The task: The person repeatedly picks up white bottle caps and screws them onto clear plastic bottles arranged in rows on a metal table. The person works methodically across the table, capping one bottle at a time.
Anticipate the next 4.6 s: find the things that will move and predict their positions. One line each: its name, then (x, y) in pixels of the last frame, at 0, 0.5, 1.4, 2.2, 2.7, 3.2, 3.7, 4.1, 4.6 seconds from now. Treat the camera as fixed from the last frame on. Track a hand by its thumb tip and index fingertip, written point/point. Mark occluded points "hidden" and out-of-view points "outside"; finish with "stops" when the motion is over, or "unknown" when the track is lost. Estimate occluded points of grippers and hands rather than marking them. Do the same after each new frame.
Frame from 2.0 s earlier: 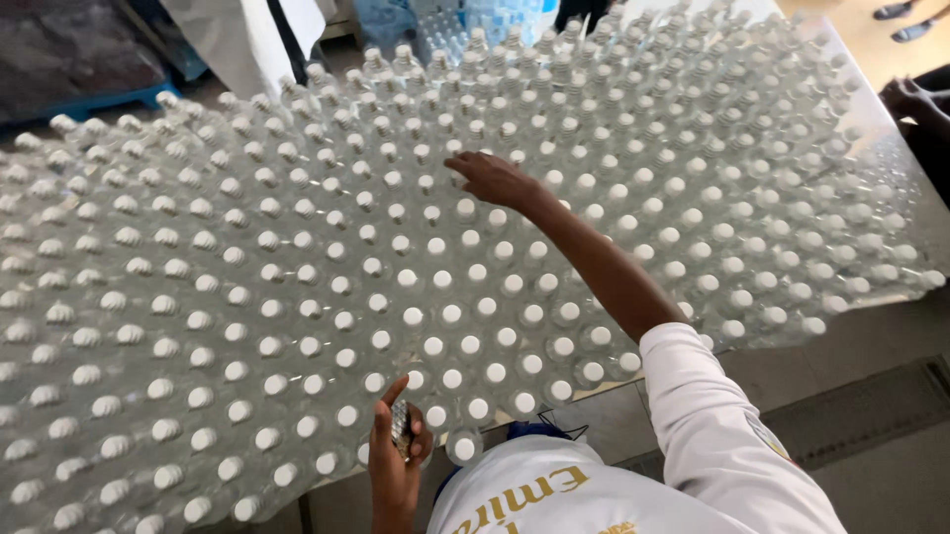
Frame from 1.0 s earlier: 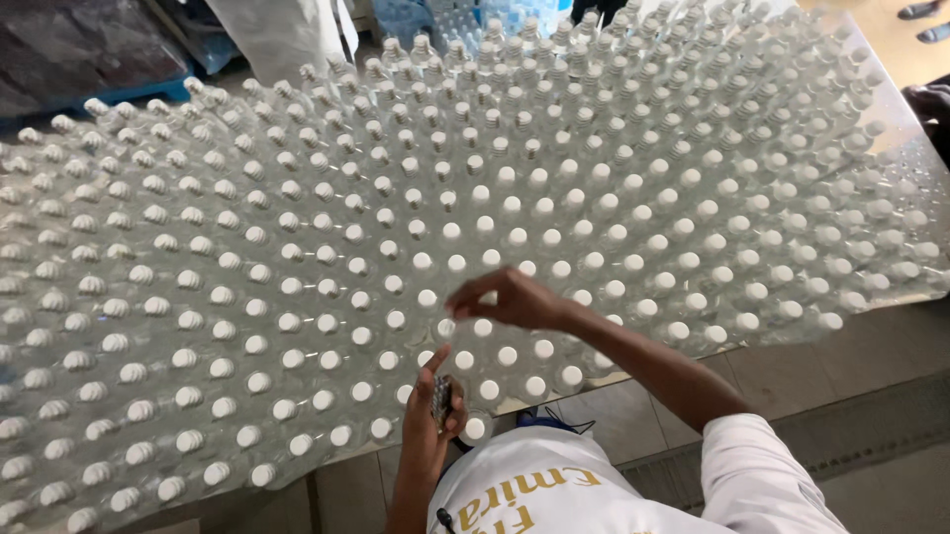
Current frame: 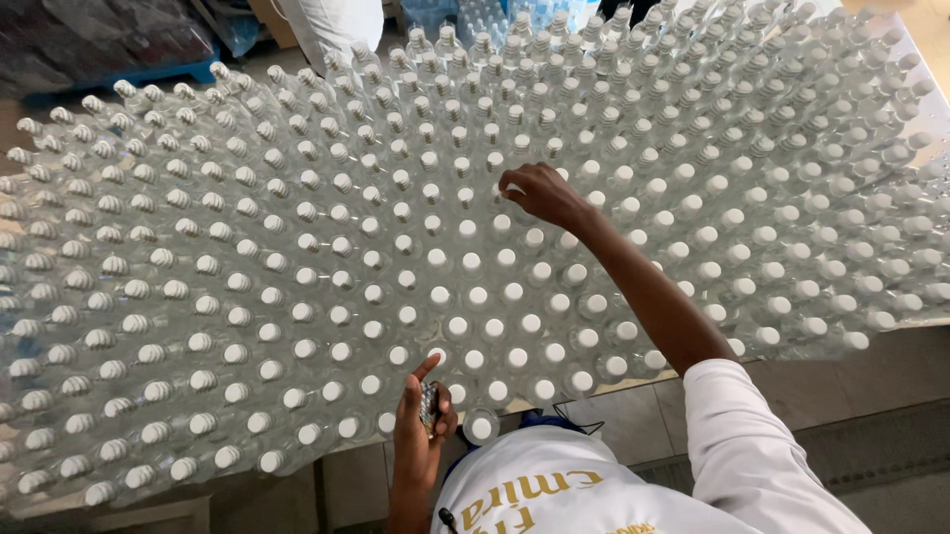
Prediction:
stack of patterned plastic cap seals: (429, 405) (441, 396) (489, 394) (441, 405) (444, 395) (443, 400) (446, 398) (451, 391) (482, 395)
left hand: (411, 378)/(439, 357) (425, 369)/(448, 344) (476, 363)/(507, 338) (424, 379)/(443, 353) (429, 370)/(450, 345) (426, 374)/(447, 352) (430, 372)/(452, 350) (436, 364)/(458, 343) (460, 362)/(491, 327)
right hand: (502, 194)/(501, 191) (479, 266)/(464, 239) (498, 367)/(481, 355) (524, 158)/(518, 149) (535, 163)/(533, 163) (530, 165)/(530, 166) (529, 182)/(517, 162) (534, 184)/(513, 153) (479, 383)/(459, 366)

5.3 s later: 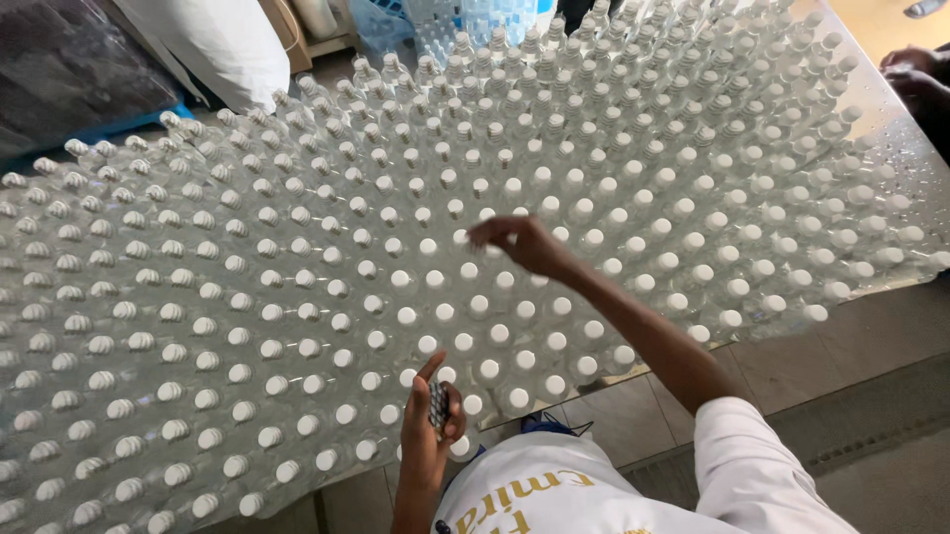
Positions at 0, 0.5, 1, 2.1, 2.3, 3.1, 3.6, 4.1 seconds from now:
stack of patterned plastic cap seals: (438, 403) (424, 418) (431, 410) (468, 412) (478, 414) (405, 485) (346, 522) (373, 489)
clear plastic cap seal: (472, 246) (509, 182) (523, 185) hidden hidden hidden hidden hidden
clear plastic cap seal: hidden hidden hidden hidden hidden (421, 411) (389, 280) (395, 277)
left hand: (419, 380)/(445, 351) (405, 393)/(428, 367) (412, 386)/(435, 361) (445, 391)/(463, 360) (452, 389)/(475, 354) (386, 463)/(423, 433) (317, 503)/(356, 457) (348, 467)/(386, 429)
right hand: (483, 237)/(469, 237) (512, 170)/(503, 171) (518, 189)/(517, 188) (492, 293)/(472, 274) (486, 420)/(467, 402) (428, 411)/(413, 394) (387, 273)/(376, 273) (398, 287)/(388, 277)

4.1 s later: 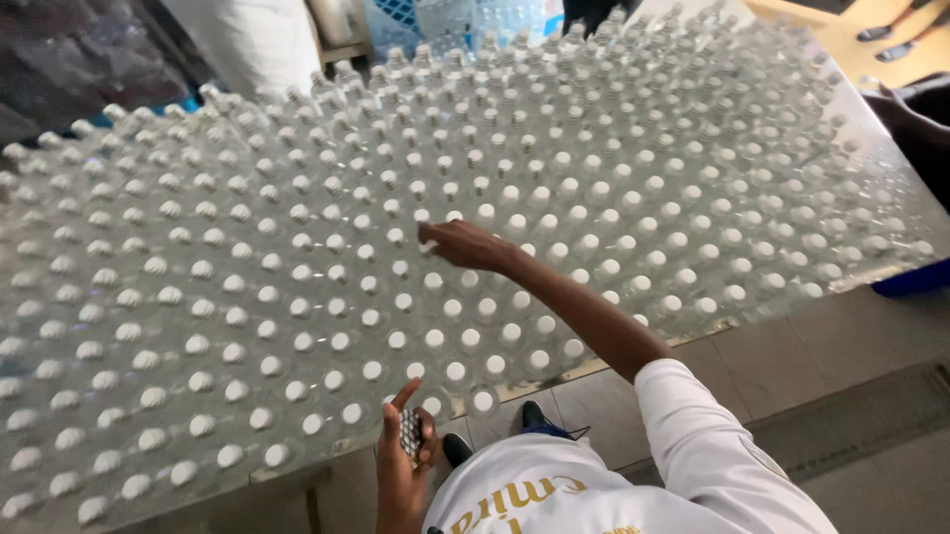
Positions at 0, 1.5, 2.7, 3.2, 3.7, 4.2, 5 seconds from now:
stack of patterned plastic cap seals: (410, 432) (557, 406) (592, 379) (521, 404) (498, 407) (446, 407) (463, 392)
left hand: (388, 406)/(419, 379) (552, 372)/(575, 363) (586, 345)/(605, 334) (506, 371)/(534, 392) (496, 369)/(527, 357) (426, 378)/(458, 358) (440, 367)/(467, 346)
right hand: (430, 252)/(421, 243) (661, 385)/(645, 362) (653, 366)/(657, 353) (550, 396)/(532, 369) (511, 386)/(496, 372) (463, 215)/(457, 207) (458, 220)/(455, 214)

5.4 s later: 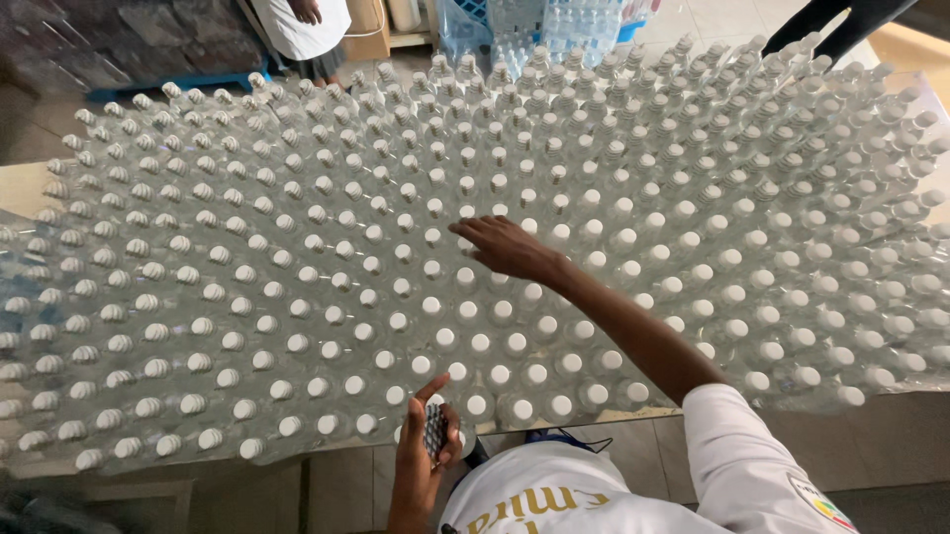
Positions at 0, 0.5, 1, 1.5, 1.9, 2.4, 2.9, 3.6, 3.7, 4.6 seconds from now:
stack of patterned plastic cap seals: (435, 429) (493, 412) (493, 402) (441, 422) (431, 430) (442, 419) (447, 420) (518, 405) (518, 405) (401, 452)
left hand: (413, 400)/(450, 376) (474, 374)/(507, 384) (480, 365)/(516, 367) (419, 395)/(457, 369) (409, 405)/(445, 376) (423, 391)/(459, 368) (429, 391)/(466, 370) (515, 363)/(542, 371) (512, 366)/(535, 379) (373, 428)/(407, 394)
right hand: (468, 253)/(450, 228) (497, 396)/(480, 381) (503, 380)/(484, 369) (490, 260)/(476, 251) (470, 269)/(459, 265) (482, 275)/(480, 278) (476, 274)/(463, 261) (532, 394)/(528, 376) (540, 383)/(529, 381) (437, 285)/(430, 280)

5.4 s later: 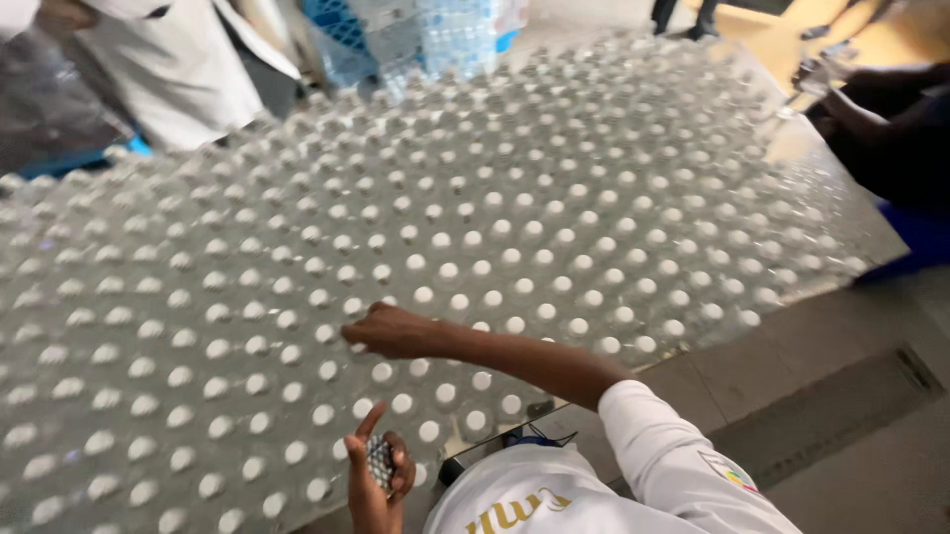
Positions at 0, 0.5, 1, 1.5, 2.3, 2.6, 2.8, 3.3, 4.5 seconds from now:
stack of patterned plastic cap seals: (380, 463) (401, 424) (413, 439) (393, 441) (343, 485) (348, 474) (361, 467) (394, 484) (338, 496)
clear plastic cap seal: hidden hidden hidden (403, 361) (381, 369) (383, 366) (381, 369) hidden hidden
left hand: (351, 440)/(384, 405) (373, 397)/(413, 397) (384, 410)/(426, 382) (364, 419)/(392, 385) (305, 473)/(341, 430) (313, 460)/(349, 417) (317, 452)/(356, 416) (356, 457)/(383, 419) (295, 476)/(336, 445)
right hand: (360, 351)/(356, 341) (398, 392)/(385, 386) (413, 417)/(401, 411) (408, 359)/(396, 349) (391, 380)/(383, 375) (395, 370)/(390, 370) (390, 383)/(379, 370) (387, 472)/(376, 459) (365, 415)/(355, 412)

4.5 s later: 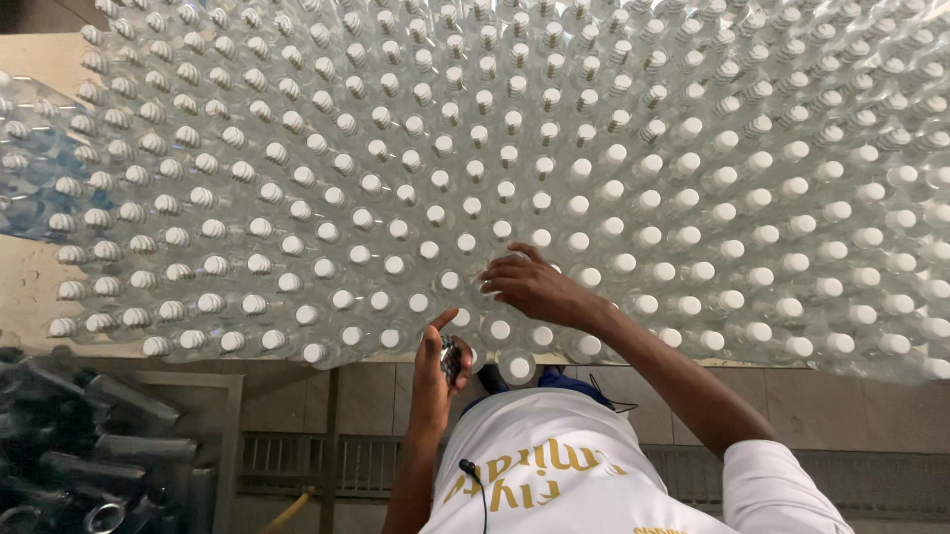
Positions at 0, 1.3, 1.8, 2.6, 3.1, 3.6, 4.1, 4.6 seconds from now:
stack of patterned plastic cap seals: (450, 359) (451, 393) (498, 412) (464, 422) (437, 403) (452, 402) (489, 434) (474, 418)
clear plastic cap seal: hidden hidden hidden hidden hidden hidden (500, 400) (516, 371)
left hand: (423, 326)/(455, 314) (432, 364)/(464, 339) (477, 388)/(507, 348) (444, 396)/(480, 369) (422, 376)/(461, 354) (437, 375)/(473, 354) (487, 397)/(522, 380) (462, 383)/(493, 374)
right hand: (491, 299)/(483, 292) (493, 278)/(476, 290) (504, 431)/(498, 414) (495, 332)/(485, 324) (501, 348)/(500, 333) (495, 360)/(487, 334) (506, 409)/(496, 405) (525, 371)/(509, 361)

